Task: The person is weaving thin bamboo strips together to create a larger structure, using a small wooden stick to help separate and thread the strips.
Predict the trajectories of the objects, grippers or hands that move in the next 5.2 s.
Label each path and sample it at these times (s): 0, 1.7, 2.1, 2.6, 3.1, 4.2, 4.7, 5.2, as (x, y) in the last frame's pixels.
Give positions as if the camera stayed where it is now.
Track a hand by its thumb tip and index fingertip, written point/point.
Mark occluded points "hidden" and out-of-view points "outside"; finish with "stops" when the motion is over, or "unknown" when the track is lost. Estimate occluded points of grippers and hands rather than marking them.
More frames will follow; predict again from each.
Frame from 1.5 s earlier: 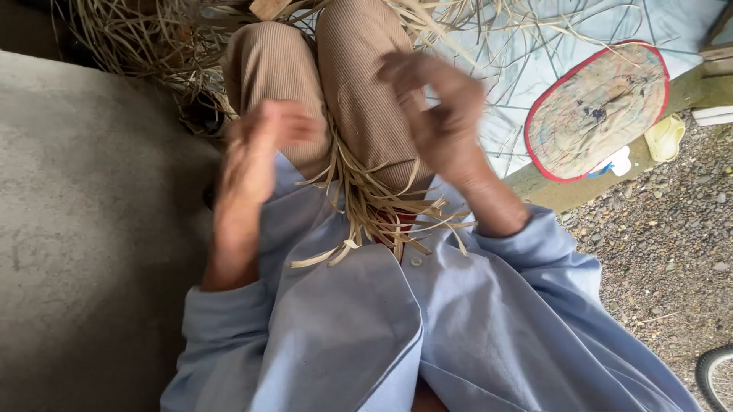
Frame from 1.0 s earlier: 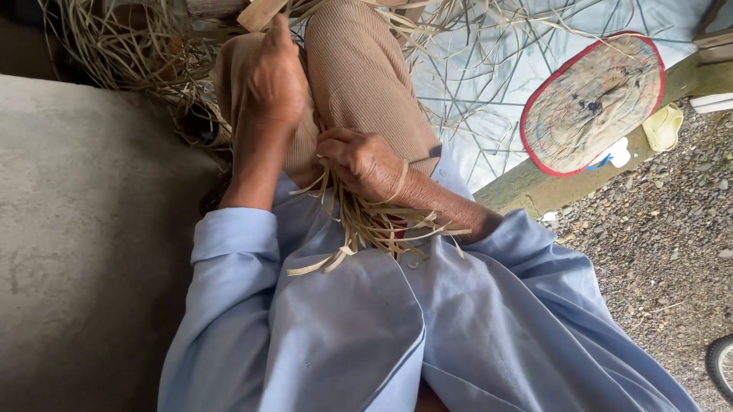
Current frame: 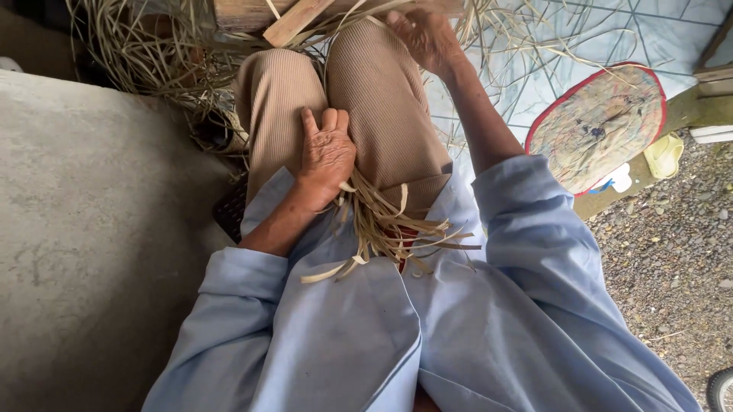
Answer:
long pale bamboo strips: (372, 14) outside (312, 25) (311, 55) (351, 77) (336, 75) (296, 86) (474, 21)
left hand: (339, 146)/(341, 144) outside (319, 37)/(318, 20) outside outside outside unknown
right hand: (388, 15)/(402, 28) outside (332, 104)/(321, 98) (472, 72)/(471, 81) (553, 66)/(549, 48) (461, 103)/(465, 123) (539, 112)/(536, 125) (490, 48)/(481, 77)

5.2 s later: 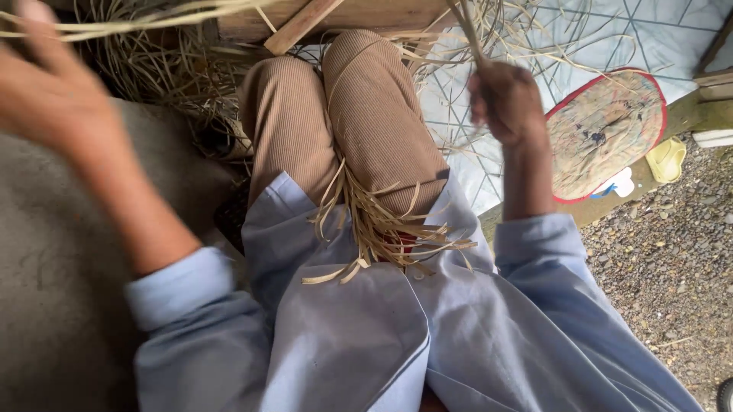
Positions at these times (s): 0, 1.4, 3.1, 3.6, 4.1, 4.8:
flat wooden stick: (302, 24) (240, 118) (113, 140) (315, 64) (275, 64) (280, 125)
long pale bamboo strips: (467, 32) (351, 55) (367, 75) (358, 83) (337, 87) (336, 92)
right hand: (484, 59)/(476, 87) (384, 92)/(388, 81) (438, 94)/(438, 96) (365, 109)/(364, 108) (377, 122)/(379, 118) (375, 102)/(376, 97)

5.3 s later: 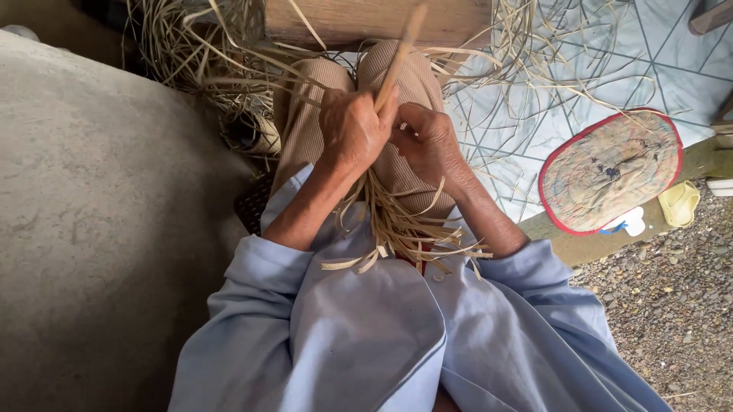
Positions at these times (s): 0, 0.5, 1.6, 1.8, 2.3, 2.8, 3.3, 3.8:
flat wooden stick: (387, 86) (242, 50) (230, 47) (334, 117) (230, 58) (398, 113) (254, 65) (363, 82)
long pale bamboo strips: (300, 80) (356, 112) (348, 114) (388, 122) (375, 138) (306, 122) (362, 120) (374, 140)
left hand: (404, 92)/(380, 115) (261, 50)/(262, 80) (256, 44)/(247, 77) (362, 111)/(358, 97) (258, 43)/(247, 61) (406, 125)/(386, 145) (275, 68)/(273, 94) (369, 90)/(360, 119)
right hand: (390, 132)/(390, 130) (488, 147)/(489, 145) (443, 160)/(443, 175) (416, 140)/(416, 157) (422, 162)/(421, 175) (394, 155)/(398, 166) (485, 149)/(487, 143) (401, 154)/(402, 170)

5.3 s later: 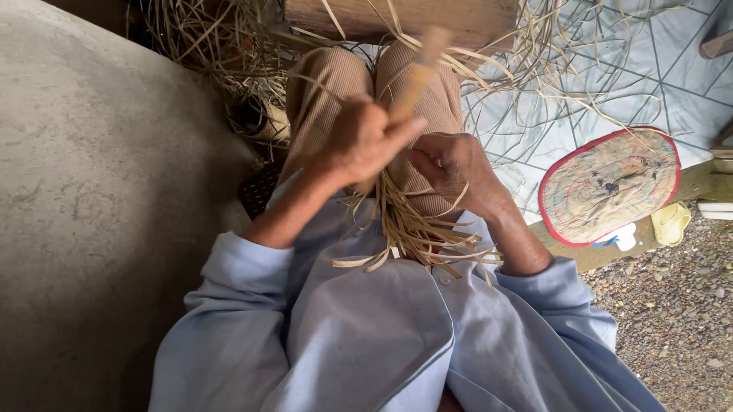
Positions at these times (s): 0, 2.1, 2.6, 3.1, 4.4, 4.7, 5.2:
flat wooden stick: (401, 109) (286, 42) (427, 117) (308, 53) (348, 117) (193, 26) (316, 51)
long pale bamboo strips: (321, 87) (395, 131) (337, 101) (379, 118) (398, 140) (407, 154) (370, 132)
left hand: (415, 113)/(384, 144) (310, 38)/(303, 49) (433, 129)/(405, 154) (328, 64)/(316, 85) (372, 99)/(354, 122) (218, 10)/(237, 35) (334, 61)/(312, 70)
right hand: (413, 154)/(418, 164) (439, 168)/(440, 176) (411, 162)/(416, 171) (502, 155)/(500, 153) (412, 155)/(413, 170) (436, 182)/(436, 192) (418, 172)/(411, 183)

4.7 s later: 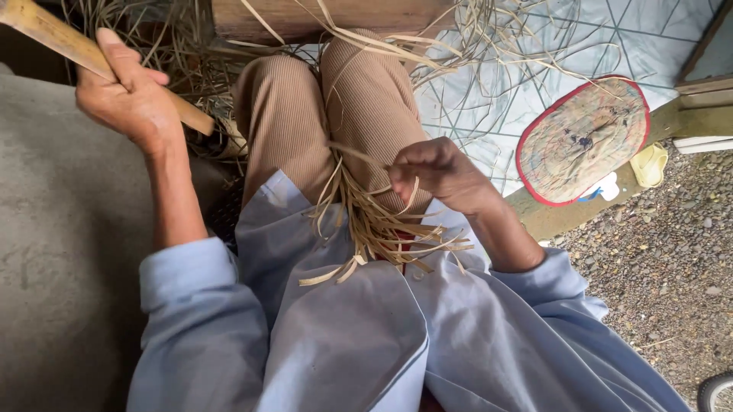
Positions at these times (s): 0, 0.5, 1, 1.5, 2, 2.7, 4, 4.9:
flat wooden stick: (103, 63) (248, 63) (280, 117) (184, 119) (105, 142) (202, 126) (319, 100) (277, 96)
long pale bamboo strips: (357, 154) (318, 138) (334, 143) (261, 32) (251, 75) (276, 114) (344, 87) (363, 101)
left hand: (126, 42)/(156, 62) (269, 70)/(249, 83) (327, 127)/(321, 151) (200, 111)/(222, 103) (81, 91)/(108, 90) (217, 114)/(239, 104) (362, 118)/(358, 140) (332, 104)/(329, 105)
right hand: (391, 177)/(394, 187) (370, 171)/(365, 183) (338, 147)/(332, 157) (364, 128)/(361, 132) (358, 130)/(364, 142) (315, 127)/(325, 138) (406, 74)/(403, 81) (350, 139)/(360, 154)

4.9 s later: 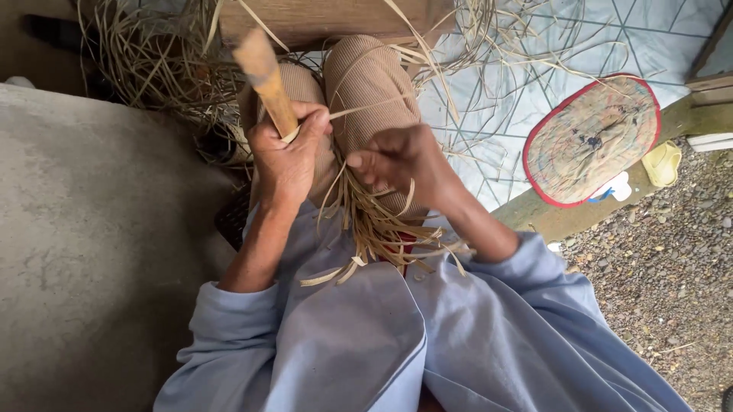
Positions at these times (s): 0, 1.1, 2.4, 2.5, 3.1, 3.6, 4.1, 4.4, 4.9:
flat wooden stick: (277, 105) (268, 101) (331, 154) (353, 176) (170, 52) (384, 122) (388, 111) (290, 58) (360, 94)
long pale bamboo strips: (361, 108) (337, 127) (357, 134) (261, 132) (308, 140) (321, 109) (250, 105) (338, 139) (279, 111)
left hand: (331, 111)/(328, 112) (296, 110)/(303, 112) (315, 116)/(312, 115) (363, 141)/(374, 144) (193, 40)/(168, 49) (388, 124)/(388, 110) (397, 128)/(377, 144) (301, 59)/(289, 43) (365, 98)/(354, 103)
right hand: (347, 145)/(357, 159) (365, 136)/(373, 151) (382, 143)/(379, 152) (372, 143)/(372, 151) (407, 186)/(403, 197) (382, 160)/(387, 168) (383, 151)/(391, 164) (393, 178)/(394, 189) (364, 145)/(372, 164)

